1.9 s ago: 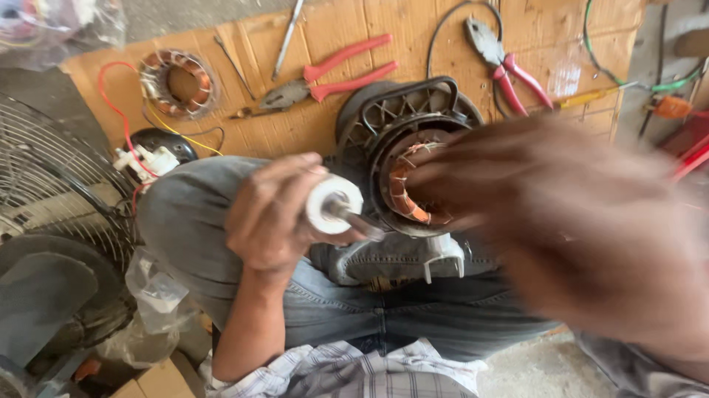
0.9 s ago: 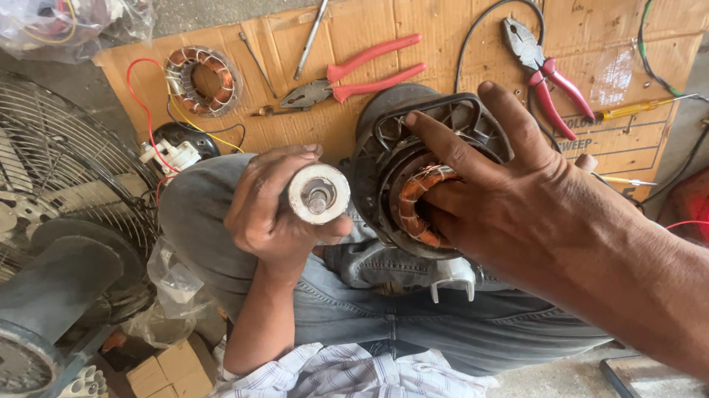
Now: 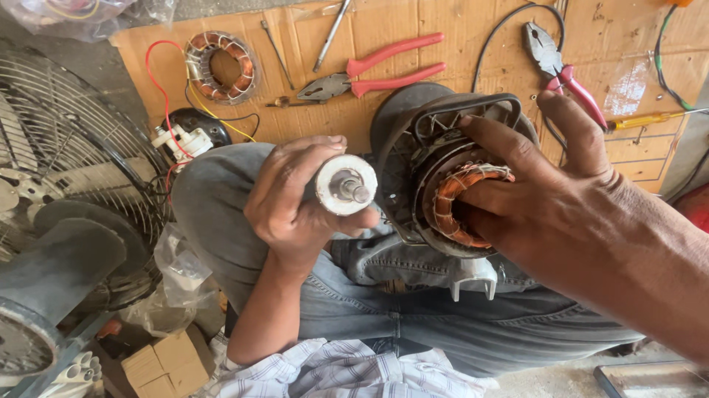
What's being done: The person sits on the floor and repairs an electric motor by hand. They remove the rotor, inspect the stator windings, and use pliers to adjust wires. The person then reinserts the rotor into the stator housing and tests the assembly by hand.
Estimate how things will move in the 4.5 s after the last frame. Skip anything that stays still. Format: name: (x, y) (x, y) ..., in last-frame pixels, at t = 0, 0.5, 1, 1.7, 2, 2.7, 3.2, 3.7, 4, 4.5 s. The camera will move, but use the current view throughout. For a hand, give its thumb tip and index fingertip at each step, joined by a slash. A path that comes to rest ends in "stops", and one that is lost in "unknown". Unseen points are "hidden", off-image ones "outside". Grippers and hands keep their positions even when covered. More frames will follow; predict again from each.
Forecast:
silver rotor with steel shaft: (345, 185) (341, 186) (338, 185) (294, 168) (294, 171) (307, 151) (299, 153) (294, 125) (328, 52) (376, 16)
black motor housing with copper stator and handle: (468, 190) (465, 189) (469, 194) (469, 194) (469, 194) (469, 194) (462, 201) (464, 209) (450, 221) (450, 221)
left hand: (383, 209)/(329, 145) (380, 209)/(326, 145) (376, 215)/(323, 151) (317, 206)/(288, 142) (316, 198)/(285, 136) (338, 175)/(286, 123) (322, 181)/(287, 123) (315, 147)/(283, 104) (360, 67)/(318, 47) (398, 36)/(363, 1)
right hand: (519, 221)/(458, 223) (517, 225)/(451, 219) (661, 181)/(668, 199) (646, 163)/(622, 170) (670, 201)/(619, 156) (448, 284)/(592, 183) (426, 247)/(544, 165) (415, 255)/(537, 190) (639, 183)/(692, 127) (617, 66)/(633, 37)

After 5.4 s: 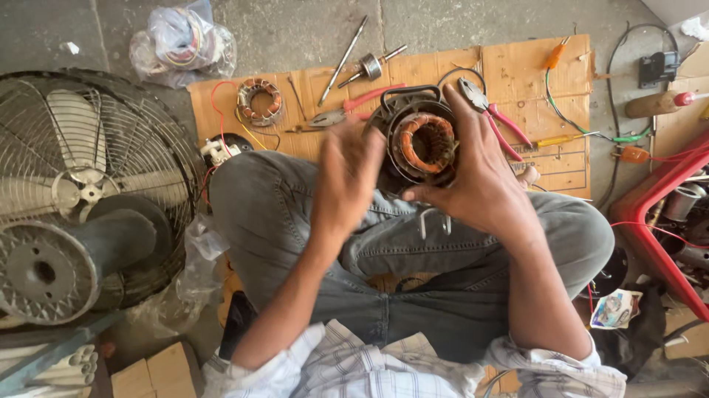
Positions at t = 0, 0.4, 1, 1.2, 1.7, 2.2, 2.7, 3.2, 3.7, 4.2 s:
black motor housing with copper stator and handle: (421, 142) (418, 153) (421, 182) (426, 163) (493, 158) (518, 118) (399, 136) (419, 134) (438, 141) (410, 143)
left hand: (372, 137)/(355, 124) (420, 183)/(377, 138) (432, 212)/(378, 134) (464, 219)/(420, 134) (524, 220)/(587, 239) (555, 211)/(657, 166) (395, 138)/(387, 103) (407, 131)/(412, 115) (433, 142)/(410, 107) (327, 126)/(322, 105)
right hand: (405, 199)/(450, 84) (408, 197)/(472, 120) (413, 239)/(506, 181) (541, 195)/(505, 133) (508, 188)/(477, 155) (559, 104)/(520, 94) (576, 102)/(564, 84) (483, 174)/(466, 163) (459, 208)/(438, 193) (488, 181)/(486, 178)

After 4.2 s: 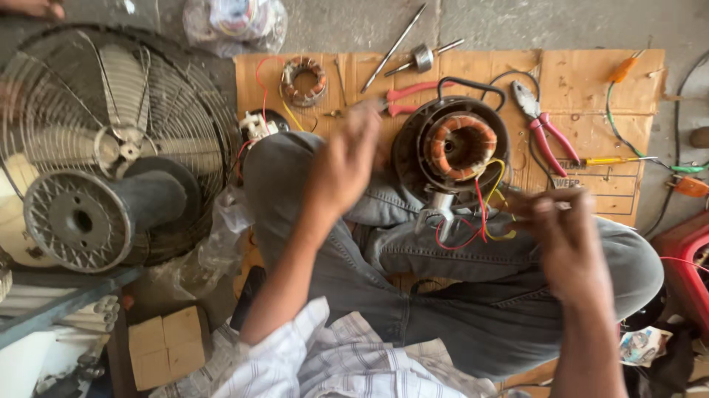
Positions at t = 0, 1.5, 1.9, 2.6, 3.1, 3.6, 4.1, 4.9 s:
silver rotor with steel shaft: (422, 57) (424, 62) (422, 64) (451, 48) (460, 49) (466, 46) (461, 44) (456, 48)
left hand: (376, 116)/(372, 93) (427, 82)/(426, 36) (424, 81)/(421, 39) (455, 69)/(453, 21) (462, 71)/(467, 14) (469, 68)/(477, 15) (465, 68)/(466, 12) (460, 76)/(462, 20)
right hand: (538, 201)/(535, 196) (599, 117)/(596, 111) (579, 127)/(585, 118) (550, 40)/(558, 33) (530, 34)/(539, 18) (520, 45)/(544, 14) (555, 55)/(544, 25) (560, 47)/(577, 11)

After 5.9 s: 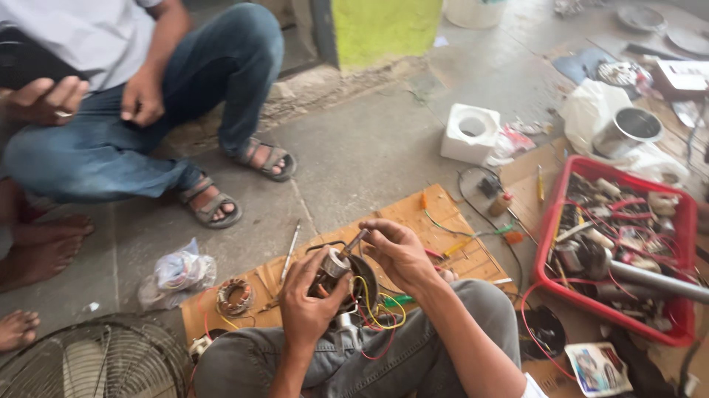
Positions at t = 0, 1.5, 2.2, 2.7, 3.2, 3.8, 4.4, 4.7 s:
silver rotor with steel shaft: (336, 263) (379, 237) (368, 265) (367, 267) (386, 272) (359, 323) (339, 318) (342, 316)
black motor housing with copper stator and handle: (349, 283) (328, 288) (329, 290) (328, 295) (318, 293) (305, 285) (313, 293) (315, 292)
left hand: (346, 274)/(325, 245) (324, 289)/(287, 274) (315, 291)/(299, 285) (314, 296)/(306, 281) (291, 321)/(293, 282) (299, 342)/(262, 270) (299, 354)/(275, 274) (299, 354)/(278, 272)
right hand: (376, 234)/(369, 226) (387, 244)/(386, 231) (383, 265)/(374, 260) (384, 265)/(372, 260) (407, 277)/(388, 262) (363, 335)/(369, 307) (338, 331)/(351, 302) (337, 331)/(354, 299)

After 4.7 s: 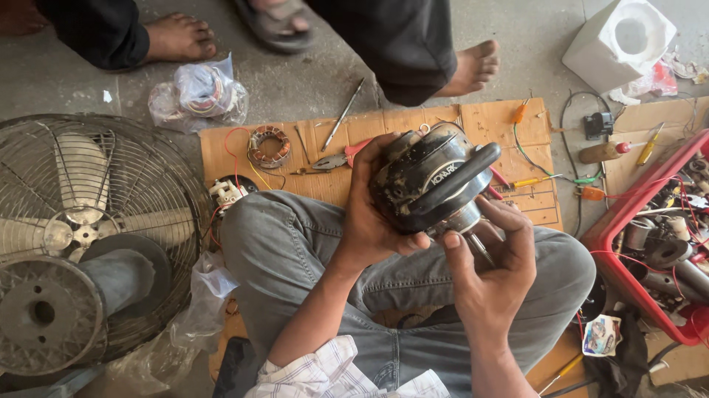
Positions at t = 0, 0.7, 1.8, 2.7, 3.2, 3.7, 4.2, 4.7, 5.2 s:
silver rotor with steel shaft: (459, 218) (454, 220) (458, 223) (427, 192) (426, 194) (384, 168) (428, 197) (441, 217) (433, 208)
black motor housing with copper stator and handle: (430, 177) (428, 179) (428, 183) (410, 162) (413, 167) (389, 158) (418, 170) stops
left hand: (424, 247)/(393, 134) (419, 240)/(393, 138) (420, 248)/(394, 142) (370, 201)/(391, 149) (356, 185)/(401, 153) (326, 157)/(398, 147) (391, 204)/(399, 152) (426, 242)/(400, 148) (420, 231)/(400, 152)
right hand: (448, 233)/(481, 205) (432, 237)/(479, 211) (439, 237)/(482, 211) (418, 215)/(457, 180) (417, 226)/(480, 183) (444, 223)/(485, 193) (460, 190)/(488, 140) (465, 216)/(482, 148) (452, 215)/(474, 148)

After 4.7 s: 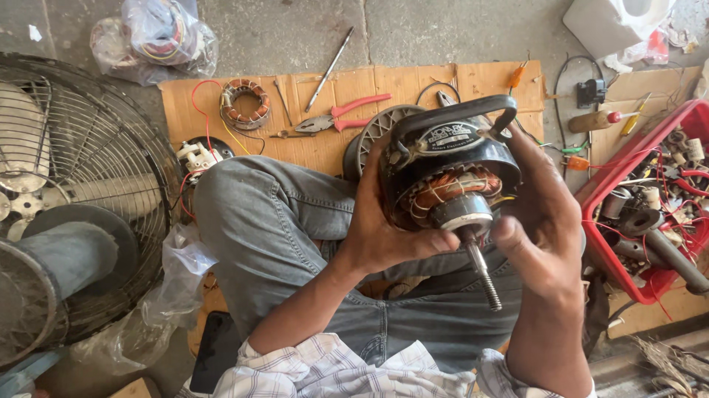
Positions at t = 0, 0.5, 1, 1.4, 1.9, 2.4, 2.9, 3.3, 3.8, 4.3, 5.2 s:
silver rotor with steel shaft: (462, 213) (451, 202) (457, 219) (475, 216) hidden hidden hidden (475, 209) (465, 197) (461, 187) (456, 193)
black motor housing with copper stator and handle: (449, 164) (441, 162) (446, 170) (430, 175) (519, 263) (521, 270) (492, 228) (438, 167) (441, 158) (436, 151) (433, 153)
left hand: (449, 244)/(413, 127) (442, 231)/(411, 131) (446, 252)/(401, 128) (468, 264)/(383, 151) (481, 306)/(448, 289) (486, 327)/(469, 336) (474, 279)/(453, 182) (448, 249)/(397, 132) (437, 216)/(394, 126) (431, 206)/(396, 127) (416, 200)/(389, 132)
right hand: (496, 218)/(512, 136) (482, 215)/(500, 134) (494, 208)/(515, 132) (459, 253)/(517, 222) (536, 303)/(572, 262) (527, 284)/(560, 251) (516, 224)/(556, 187) (489, 241)/(568, 210) (488, 218)/(500, 169) (464, 202)/(494, 171) (426, 217)/(487, 166)

